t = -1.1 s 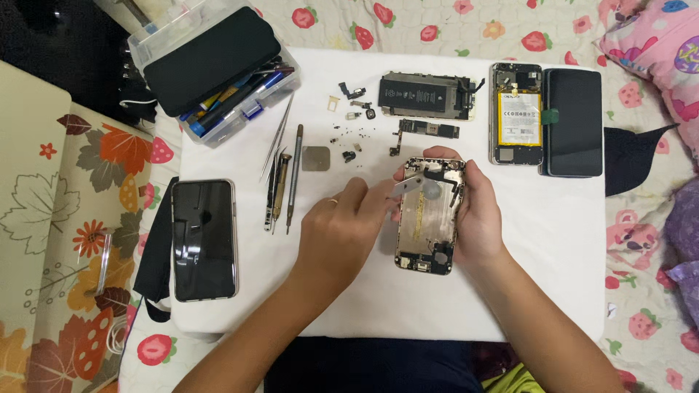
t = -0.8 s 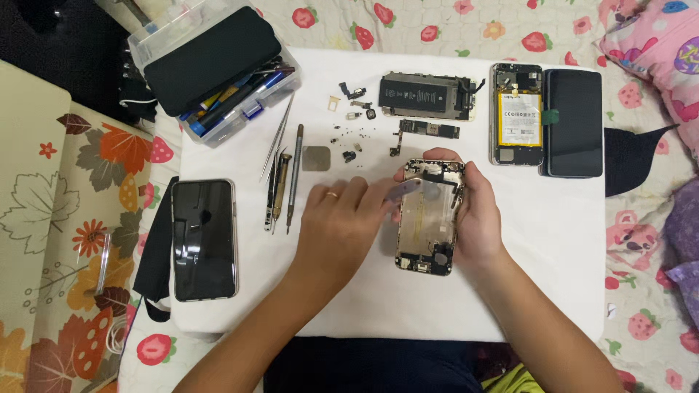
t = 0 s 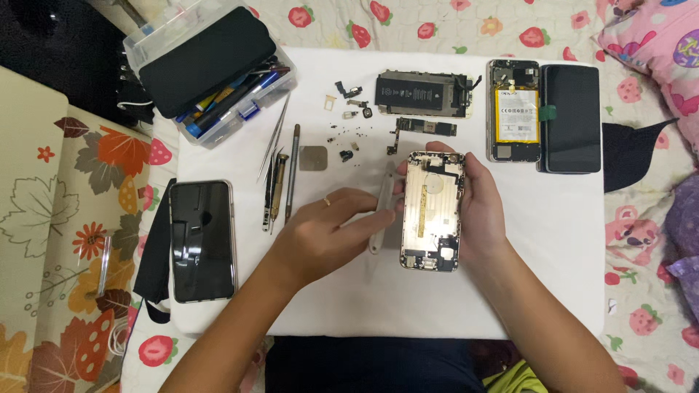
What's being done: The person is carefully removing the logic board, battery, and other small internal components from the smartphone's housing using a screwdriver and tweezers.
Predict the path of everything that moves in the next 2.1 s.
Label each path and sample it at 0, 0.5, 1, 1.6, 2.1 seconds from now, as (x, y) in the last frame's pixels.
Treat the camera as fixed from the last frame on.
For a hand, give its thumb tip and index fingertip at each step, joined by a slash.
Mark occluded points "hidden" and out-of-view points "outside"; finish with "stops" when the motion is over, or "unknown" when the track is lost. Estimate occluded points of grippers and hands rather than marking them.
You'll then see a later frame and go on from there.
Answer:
open gold phone housing: (431, 212) (431, 208) (425, 212) (419, 217) (419, 218)
flat metal pry tool: (382, 207) (379, 185) (415, 189) stops
left hand: (382, 215)/(391, 217) (370, 202)/(379, 171) (409, 195)/(401, 190) (407, 194)/(399, 183) (409, 189)/(404, 178)

